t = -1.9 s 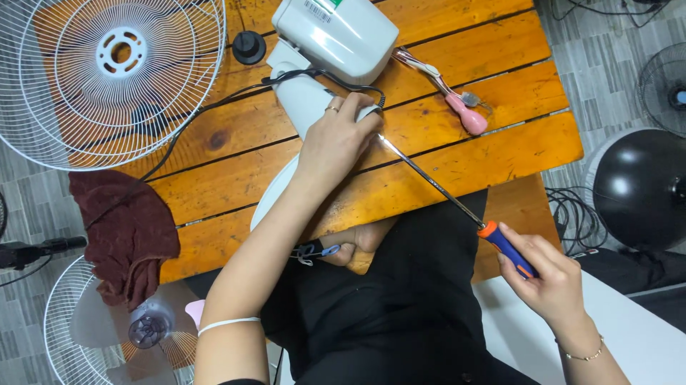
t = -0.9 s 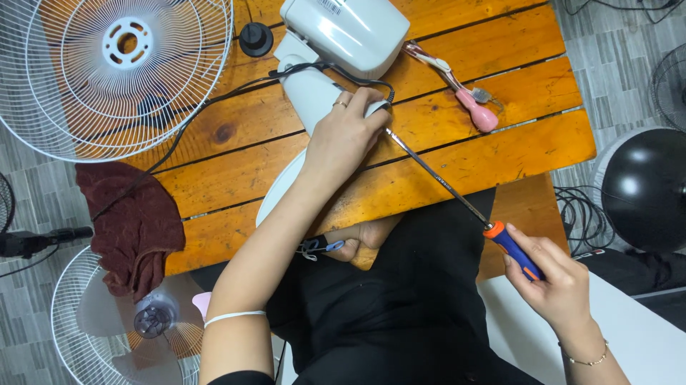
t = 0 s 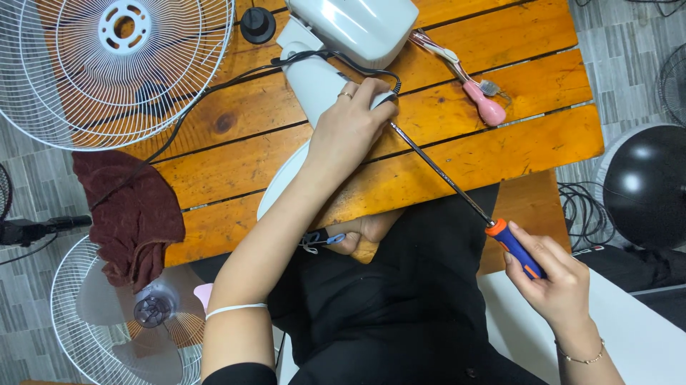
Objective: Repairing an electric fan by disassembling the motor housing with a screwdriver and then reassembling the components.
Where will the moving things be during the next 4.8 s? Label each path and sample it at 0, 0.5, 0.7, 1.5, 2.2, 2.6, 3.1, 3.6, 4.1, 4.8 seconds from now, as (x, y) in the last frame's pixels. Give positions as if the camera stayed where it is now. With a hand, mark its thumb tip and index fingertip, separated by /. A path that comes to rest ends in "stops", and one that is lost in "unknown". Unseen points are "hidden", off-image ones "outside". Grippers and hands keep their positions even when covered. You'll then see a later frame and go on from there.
left hand: (384, 118)/(386, 112) (386, 117)/(385, 112) (384, 118)/(386, 113) (386, 119)/(390, 110) (389, 115)/(393, 106) (390, 113)/(393, 107) (374, 121)/(377, 71) (374, 125)/(379, 79) stops
right hand: (509, 255)/(513, 224) (509, 255)/(514, 224) (510, 254)/(513, 223) (545, 267)/(536, 230) (539, 257)/(525, 242) (520, 263)/(527, 250) (518, 256)/(512, 252) (529, 251)/(516, 241) (534, 257)/(525, 242) (514, 277)/(540, 240)

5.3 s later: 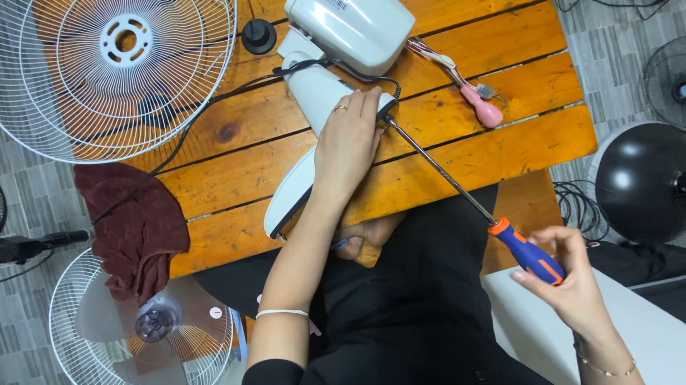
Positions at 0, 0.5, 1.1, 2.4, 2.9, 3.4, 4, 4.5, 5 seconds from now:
long screwdriver with blue and orange handle: (476, 203) (483, 202) (466, 193) (450, 199) (466, 197) (451, 205) (467, 206) (466, 198) (460, 205)
right hand: (519, 277)/(537, 237) (533, 281)/(539, 235) (502, 265)/(523, 233) (491, 254)/(485, 242) (513, 249)/(522, 224) (490, 263)/(492, 248) (508, 273)/(529, 236) (513, 254)/(527, 233) (496, 259)/(508, 234)

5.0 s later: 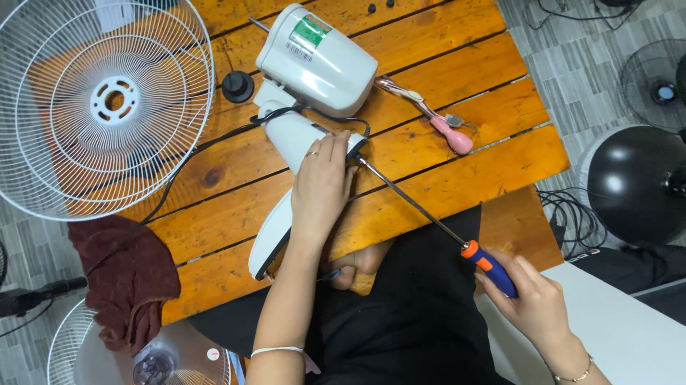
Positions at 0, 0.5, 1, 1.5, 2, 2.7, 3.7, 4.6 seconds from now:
left hand: (349, 169)/(346, 131) (348, 169)/(342, 130) (349, 170)/(345, 131) (356, 166)/(346, 130) (359, 163)/(357, 130) (355, 160)/(353, 129) (356, 157)/(358, 127) (323, 193)/(301, 153)
right hand: (482, 276)/(489, 250) (499, 270)/(514, 249) (492, 274)/(506, 239) (497, 274)/(509, 249) (491, 268)/(507, 243) (491, 271)/(505, 248) (481, 272)/(494, 246) (483, 284)/(479, 260)

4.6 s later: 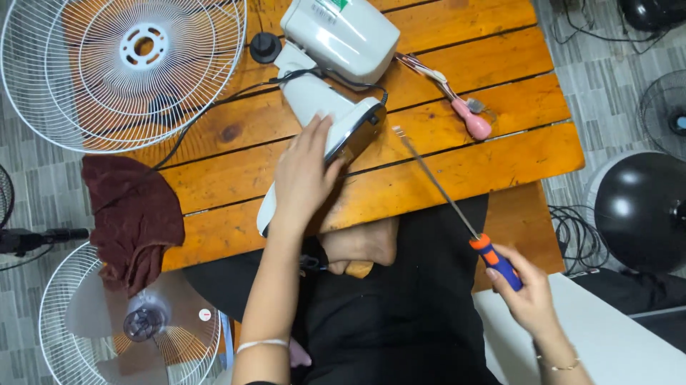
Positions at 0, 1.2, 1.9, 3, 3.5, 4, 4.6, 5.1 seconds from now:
long screwdriver with blue and orange handle: (458, 211) (454, 194) (341, 132) (421, 128) (417, 122) (413, 126) (442, 118) (452, 201)
white fan body with motor housing and base: (315, 103) (318, 93) (318, 104) (322, 83) (322, 83) (322, 83) (322, 83) (332, 91)
left hand: (342, 159)/(327, 114) (381, 117)/(366, 87) (384, 125)/(375, 91) (284, 144)/(329, 180) (258, 172)/(321, 208) (235, 153)/(310, 192) (469, 283)/(470, 265) (395, 116)/(383, 87)
right hand: (487, 273)/(487, 249) (478, 248)/(485, 224) (346, 235)/(353, 211) (410, 193)/(420, 179) (408, 191)/(420, 178) (406, 194)/(419, 181) (443, 195)/(453, 173) (483, 252)/(478, 230)

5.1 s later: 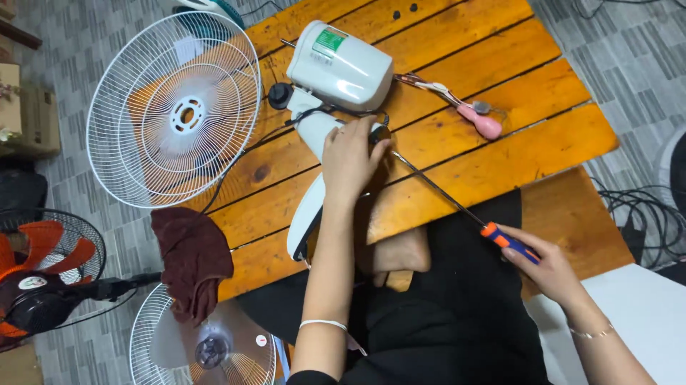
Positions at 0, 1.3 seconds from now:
left hand: (385, 142)/(370, 119) (366, 155)/(368, 122)
right hand: (505, 255)/(497, 233) (496, 243)/(494, 220)

